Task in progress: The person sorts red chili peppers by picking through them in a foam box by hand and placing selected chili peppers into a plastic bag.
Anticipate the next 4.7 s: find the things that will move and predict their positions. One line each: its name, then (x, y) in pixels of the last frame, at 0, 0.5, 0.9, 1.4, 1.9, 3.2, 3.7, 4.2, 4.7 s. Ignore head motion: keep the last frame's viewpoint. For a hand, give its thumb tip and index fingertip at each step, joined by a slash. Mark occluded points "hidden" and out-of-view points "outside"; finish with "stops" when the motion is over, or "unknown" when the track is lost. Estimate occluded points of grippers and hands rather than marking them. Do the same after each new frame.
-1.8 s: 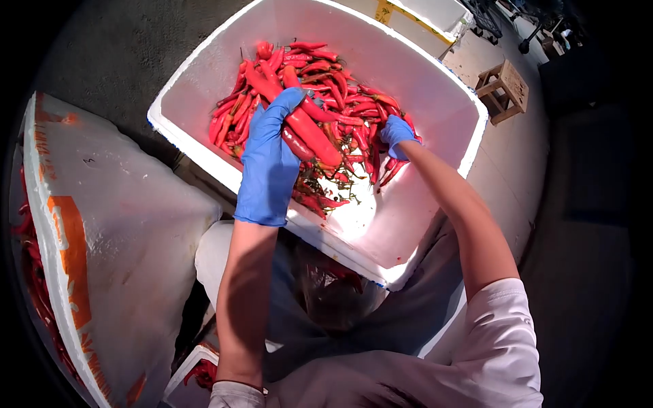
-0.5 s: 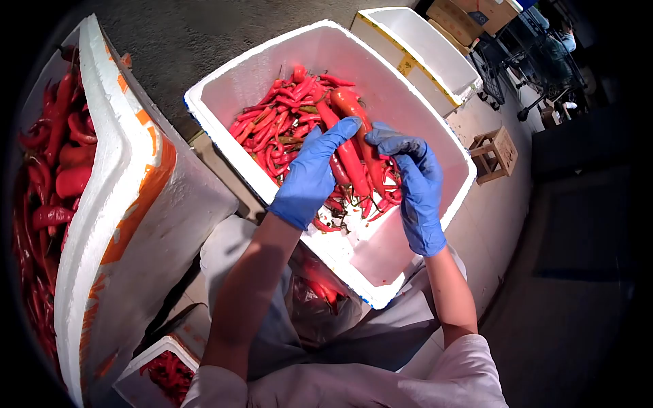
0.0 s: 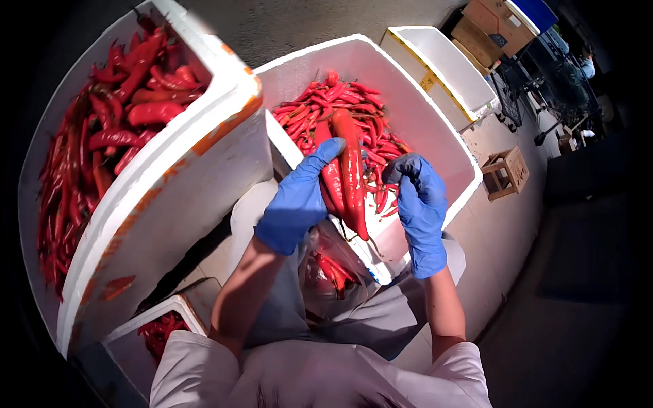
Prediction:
bunch of large red chili peppers: (343, 171) (314, 233) (326, 244) (283, 308) (221, 358) (145, 400) hidden hidden hidden
left hand: (329, 144)/(350, 138) (290, 205)/(298, 187) (311, 220)/(311, 193) (255, 284)/(269, 257) (189, 355)/(204, 325) (143, 398)/(140, 394) (148, 365)/(148, 362) (154, 322)/(155, 315) (381, 119)/(384, 115)
right hand: (403, 180)/(397, 176) (366, 287)/(390, 277) (381, 293)/(385, 291) outside unknown

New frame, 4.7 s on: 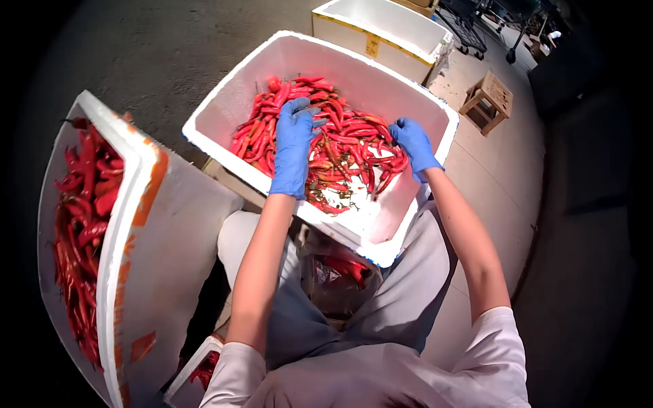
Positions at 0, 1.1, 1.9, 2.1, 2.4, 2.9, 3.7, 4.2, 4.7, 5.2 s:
orange-red chili pepper with green shoulder: hidden (349, 134) (330, 127) (312, 121) (299, 117) (291, 128) (286, 128) (283, 130) (283, 122) (317, 144)
dark brownish-red chili pepper: hidden hidden hidden (334, 156) (334, 156) (334, 156) (334, 156) (328, 146) (322, 135) (339, 128)
left hand: (306, 108)/(310, 103) (316, 126)/(316, 120) (327, 128)/(335, 129) (320, 126)/(318, 128) (311, 123)/(308, 125) (291, 119)/(303, 120) (292, 118)/(297, 120) (288, 120)/(297, 122) (292, 115)/(300, 116) (322, 123)/(339, 124)
right hand: (390, 128)/(396, 133) (364, 108)/(361, 106) (337, 135)/(335, 133) (347, 151)/(353, 151) (365, 170)/(365, 166) (351, 271)/(357, 268) (350, 298)/(353, 288) (329, 153)/(333, 145) (331, 116)/(332, 111) (340, 97)/(338, 94)

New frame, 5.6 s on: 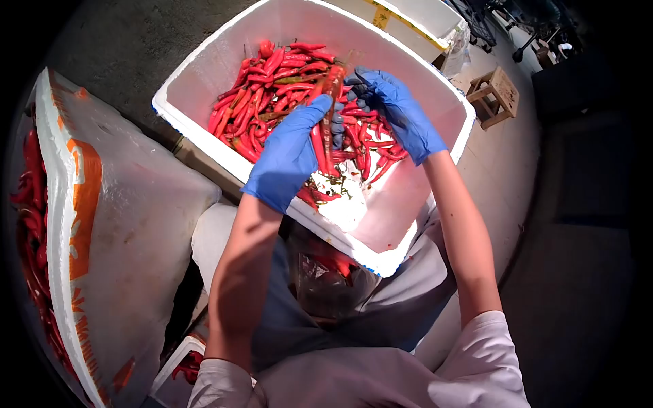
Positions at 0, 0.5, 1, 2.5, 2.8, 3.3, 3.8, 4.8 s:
orange-red chili pepper with green shoulder: (317, 133) (300, 129) (299, 129) (290, 124) (287, 125) (288, 127) (281, 125) (357, 151)
dark brownish-red chili pepper: (329, 114) (305, 109) (301, 109) (296, 87) (289, 89) hidden hidden (375, 106)
curved red chili pepper: hidden hidden hidden (295, 113) (292, 112) (291, 114) (284, 110) (364, 127)
thick red chili pepper: hidden hidden hidden hidden hidden hidden (342, 113) (389, 125)
left hand: (317, 99)/(334, 102) (296, 93)/(312, 98) (298, 97)/(308, 99) (287, 79)/(305, 77) (285, 76)/(298, 80) (283, 78)/(292, 78) (276, 77)/(278, 76) (384, 123)/(390, 113)
right hand: (363, 76)/(355, 79) (357, 147)/(361, 144) (366, 113)/(374, 112) (376, 116)/(373, 114) (347, 149)/(342, 143) (343, 159)/(338, 152) (349, 115)/(343, 94) (410, 83)/(401, 76)

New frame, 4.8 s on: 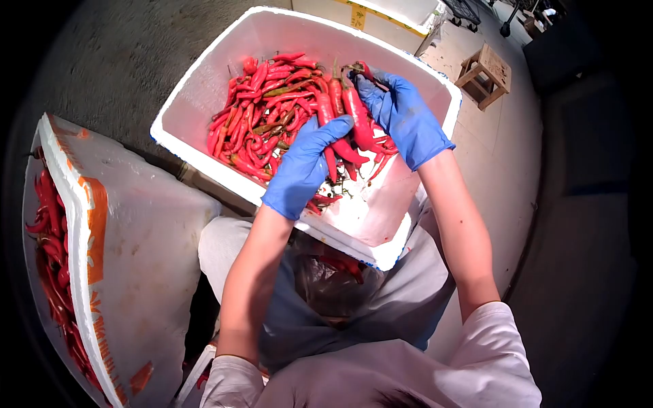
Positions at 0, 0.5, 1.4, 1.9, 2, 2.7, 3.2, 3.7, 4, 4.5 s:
orange-red chili pepper with green shoulder: (328, 151) (311, 148) hidden hidden hidden hidden hidden hidden hidden hidden
dark brownish-red chili pepper: (338, 105) (310, 93) hidden hidden hidden hidden hidden hidden hidden hidden
curved red chili pepper: (331, 128) (307, 127) (295, 111) (289, 111) (283, 108) hidden hidden hidden hidden hidden
thick red chili pepper: (359, 120) (329, 113) (332, 134) (325, 118) (320, 115) (296, 118) (281, 114) (283, 113) (301, 119) hidden
long glossy red chili pepper: (375, 84) (374, 81) (320, 103) (309, 112) (302, 109) (279, 118) (264, 110) (269, 113) (289, 112) (292, 118)
long straight red chili pepper: hidden hidden hidden hidden hidden hidden (329, 113) (342, 96) (332, 109) (315, 110)
left hand: (347, 120)/(355, 109) (302, 102)/(325, 92) (311, 100)/(321, 90) (302, 104)/(317, 94) (295, 102)/(311, 91) (262, 98)/(274, 94) (250, 97)/(262, 90) (255, 95)/(267, 87) (278, 98)/(284, 88) (297, 99)/(297, 87)
right hand: (377, 76)/(367, 71) (367, 76)/(379, 81) (333, 91)/(328, 100) (371, 64)/(362, 73) (371, 67)/(363, 77) (343, 156)/(348, 155) (337, 105)/(318, 107) (348, 70)/(327, 81) (336, 80)/(321, 94) (319, 97)/(319, 91)

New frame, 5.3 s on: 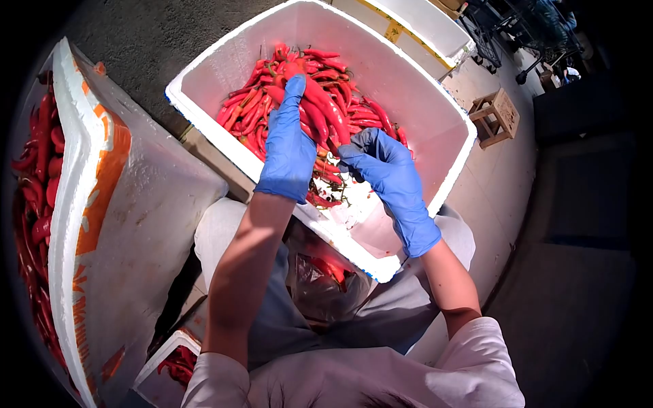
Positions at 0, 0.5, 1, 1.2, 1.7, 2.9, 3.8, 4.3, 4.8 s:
long straight red chili pepper: (324, 104) (325, 102) (323, 101) (324, 102) (330, 106) (206, 334) hidden hidden hidden
left hand: (296, 79)/(301, 80) (298, 79)/(310, 80) (297, 80)/(293, 83) (298, 81)/(293, 77) (298, 80)/(323, 70) (202, 353)/(183, 307) (192, 384)/(181, 380) (194, 386)/(185, 384) (232, 329)/(232, 314)
right hand: (342, 146)/(348, 151) (352, 147)/(351, 150) (348, 146)/(352, 151) (348, 148)/(353, 152) (371, 137)/(361, 132) (331, 287)/(335, 274) (195, 365)/(192, 361) (212, 315)/(213, 315) (281, 253)/(286, 250)

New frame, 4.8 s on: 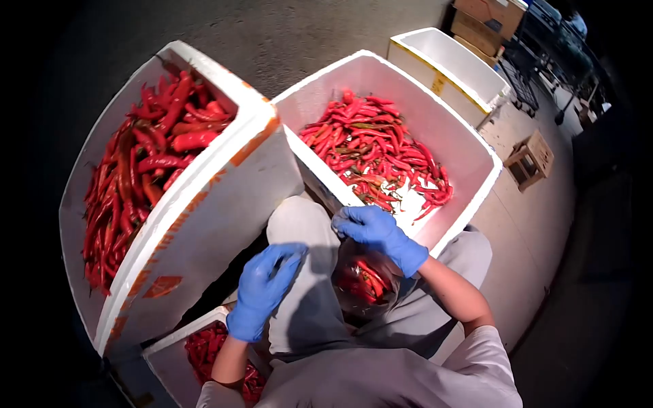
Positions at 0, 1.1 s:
left hand: (296, 260)/(300, 249) (341, 120)/(340, 117)
right hand: (341, 223)/(343, 226) (383, 119)/(383, 107)

